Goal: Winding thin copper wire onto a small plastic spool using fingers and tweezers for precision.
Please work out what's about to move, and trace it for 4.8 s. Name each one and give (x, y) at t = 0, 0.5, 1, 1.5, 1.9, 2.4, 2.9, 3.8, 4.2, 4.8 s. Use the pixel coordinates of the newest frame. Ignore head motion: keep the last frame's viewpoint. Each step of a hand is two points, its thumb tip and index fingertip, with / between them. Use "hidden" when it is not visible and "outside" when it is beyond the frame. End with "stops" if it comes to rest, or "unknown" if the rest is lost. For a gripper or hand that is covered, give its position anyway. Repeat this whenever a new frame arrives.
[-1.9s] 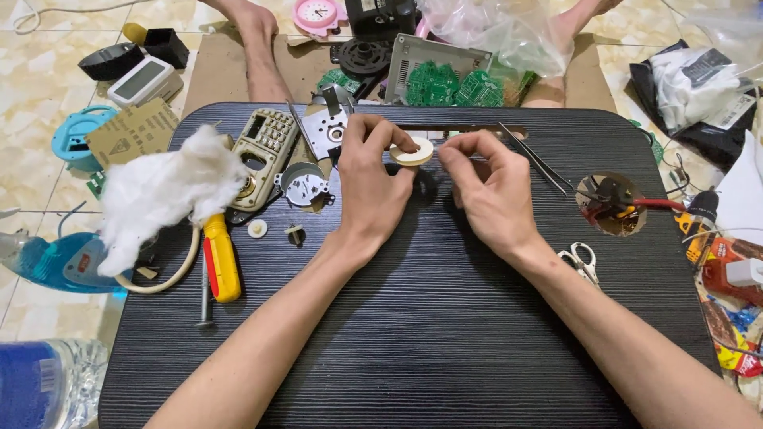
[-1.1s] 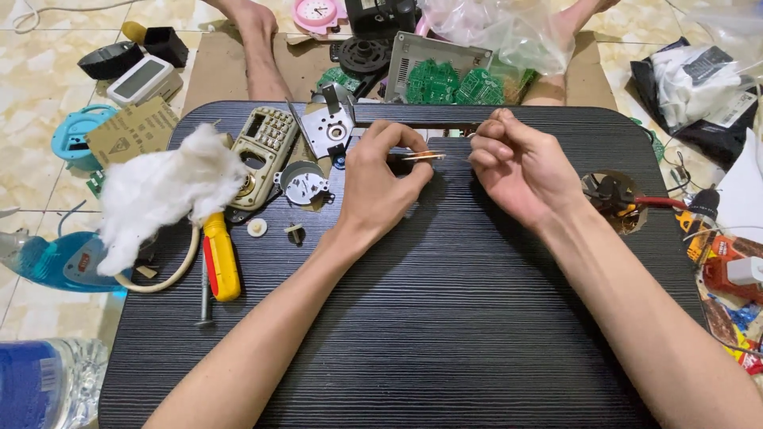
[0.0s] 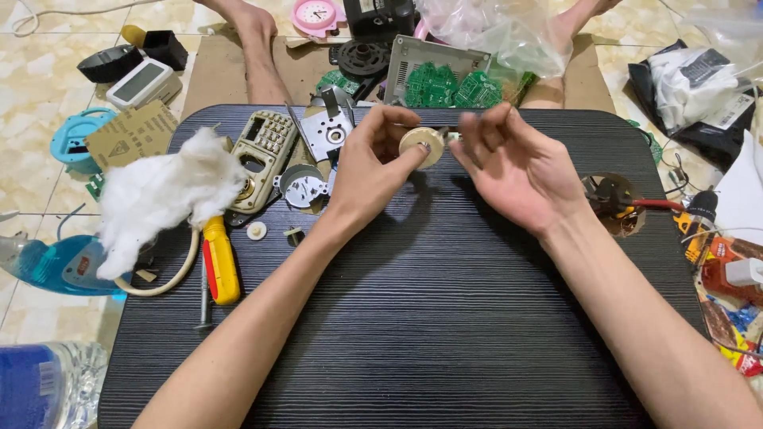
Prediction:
small cream plastic spool: (421, 148) (412, 148) (416, 143) (417, 144) (409, 147) (410, 143) (409, 139) (406, 139) (408, 143) (409, 149)
left hand: (422, 150)/(420, 121) (420, 146)/(418, 117) (424, 145)/(420, 117) (421, 148)/(418, 114) (416, 147)/(412, 111) (413, 146)/(407, 113) (410, 143)/(404, 112) (414, 143)/(406, 111) (414, 145)/(407, 114) (415, 153)/(409, 120)
right hand: (512, 109)/(507, 105) (436, 152)/(435, 130) (470, 130)/(459, 142) (518, 102)/(513, 111) (440, 185)/(432, 187) (524, 94)/(515, 95) (474, 141)/(461, 147) (511, 107)/(490, 109) (481, 104)/(461, 118) (525, 98)/(516, 97)

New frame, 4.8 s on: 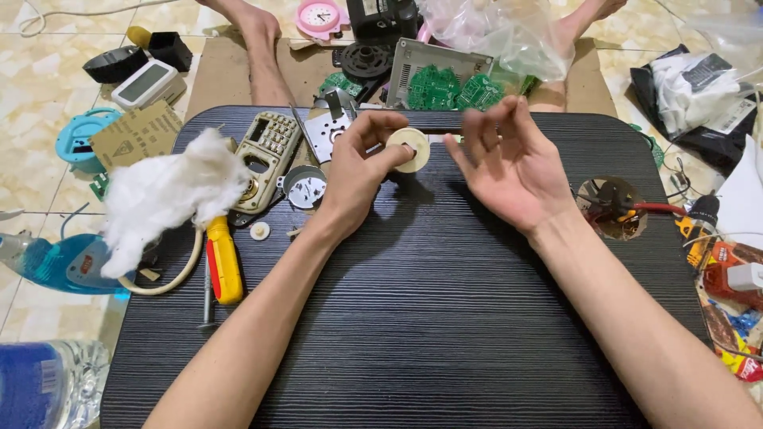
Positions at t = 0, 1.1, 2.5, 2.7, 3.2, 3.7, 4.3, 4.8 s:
right hand: (524, 98)/(515, 97) (441, 157)/(444, 183) (478, 113)/(459, 123) (424, 179)/(426, 193) (498, 87)/(483, 90) (458, 137)/(453, 155) (432, 161)/(429, 176) (514, 88)/(497, 92)

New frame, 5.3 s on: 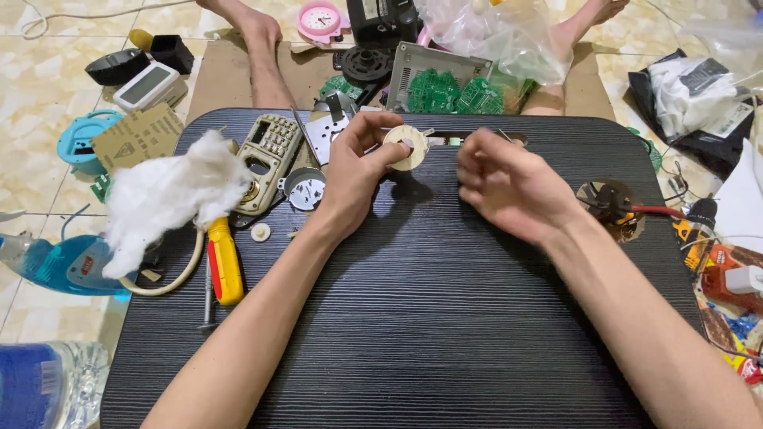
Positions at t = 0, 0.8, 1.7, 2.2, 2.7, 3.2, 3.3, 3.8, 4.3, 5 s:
right hand: (481, 133)/(466, 151) (475, 125)/(458, 144) (499, 123)/(478, 127) (436, 162)/(429, 175) (506, 109)/(490, 107) (426, 187)/(420, 200) (452, 151)/(440, 159) (477, 124)/(460, 134) (482, 120)/(462, 131) (428, 176)/(420, 190)

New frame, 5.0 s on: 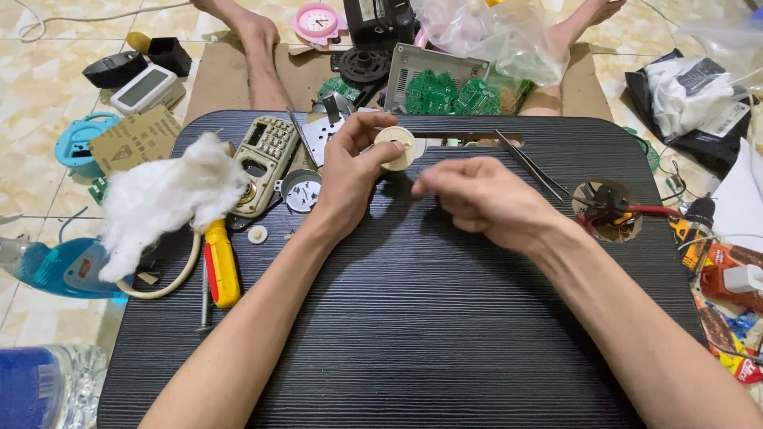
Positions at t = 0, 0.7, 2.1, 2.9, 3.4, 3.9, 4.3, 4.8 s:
thin copper wire: hidden hidden (433, 147) (422, 159) (429, 153) (437, 146) (434, 147) (430, 147)
left hand: (403, 147)/(395, 118) (405, 147)/(395, 119) (404, 144)/(398, 119) (395, 128)/(392, 118) (400, 128)/(390, 127) (396, 128)/(389, 113) (401, 131)/(392, 114) (406, 133)/(398, 116)
right hand: (424, 176)/(416, 190) (440, 145)/(427, 156) (450, 138)/(441, 156) (426, 167)/(425, 153) (421, 158)/(422, 168) (462, 137)/(450, 150) (473, 128)/(461, 140) (479, 124)/(473, 133)

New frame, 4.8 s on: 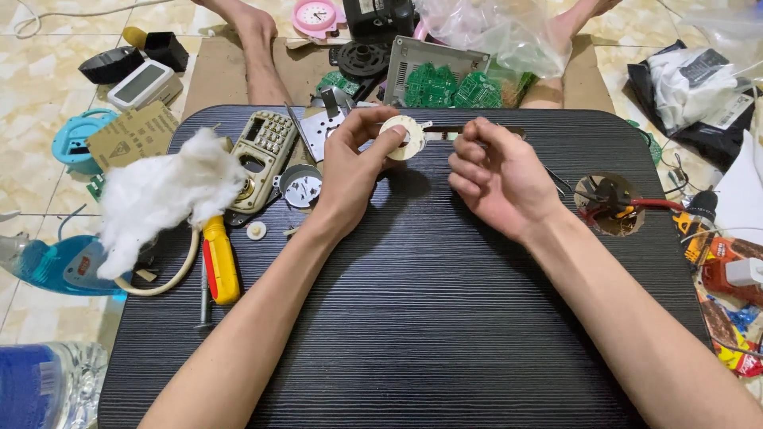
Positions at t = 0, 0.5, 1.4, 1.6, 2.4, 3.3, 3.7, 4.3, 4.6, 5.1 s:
small cream plastic spool: (402, 137) (395, 128) (392, 129) (391, 129) (377, 118) (393, 121) (389, 122) (380, 152) (407, 163) (404, 161)
left hand: (403, 129)/(395, 111) (390, 120)/(388, 107) (390, 122)/(383, 105) (390, 122)/(384, 108) (367, 111)/(362, 102) (379, 110)/(384, 98) (376, 112)/(378, 99) (381, 130)/(396, 127) (442, 159)/(431, 121) (434, 154)/(435, 148)
right hand: (477, 119)/(471, 129) (437, 152)/(426, 138) (438, 146)/(430, 147) (444, 130)/(430, 134) (439, 138)/(429, 125) (446, 128)/(431, 136) (452, 129)/(436, 130) (446, 154)/(436, 110) (454, 182)/(422, 108) (451, 178)/(417, 113)

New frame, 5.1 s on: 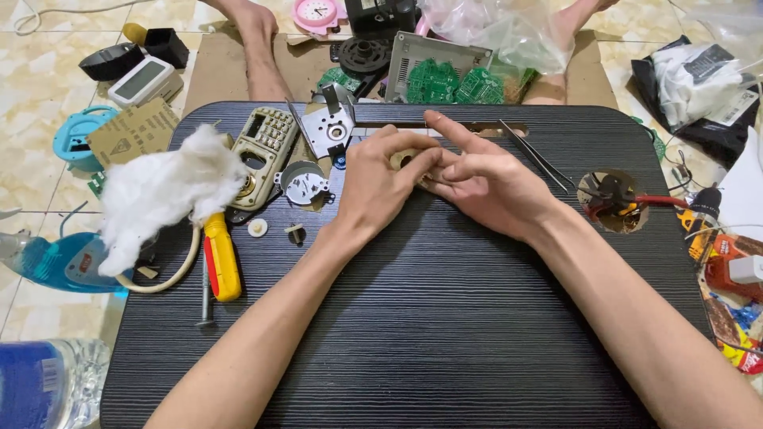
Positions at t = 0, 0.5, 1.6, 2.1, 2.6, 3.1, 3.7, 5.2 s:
small cream plastic spool: (405, 161) (389, 152) (385, 155) (406, 167) hidden hidden hidden hidden
left hand: (435, 154)/(436, 148) (410, 134)/(414, 133) (406, 138)/(401, 136) (423, 159)/(436, 147) (435, 172)/(419, 149) (429, 169)/(409, 159) (426, 170)/(412, 148) (403, 169)/(393, 165)
right hand: (453, 178)/(418, 113) (459, 145)/(460, 131) (478, 149)/(462, 146) (484, 155)/(477, 125) (463, 146)/(463, 139) (460, 164)/(463, 153) (466, 166)/(441, 162) (452, 148)/(454, 138)

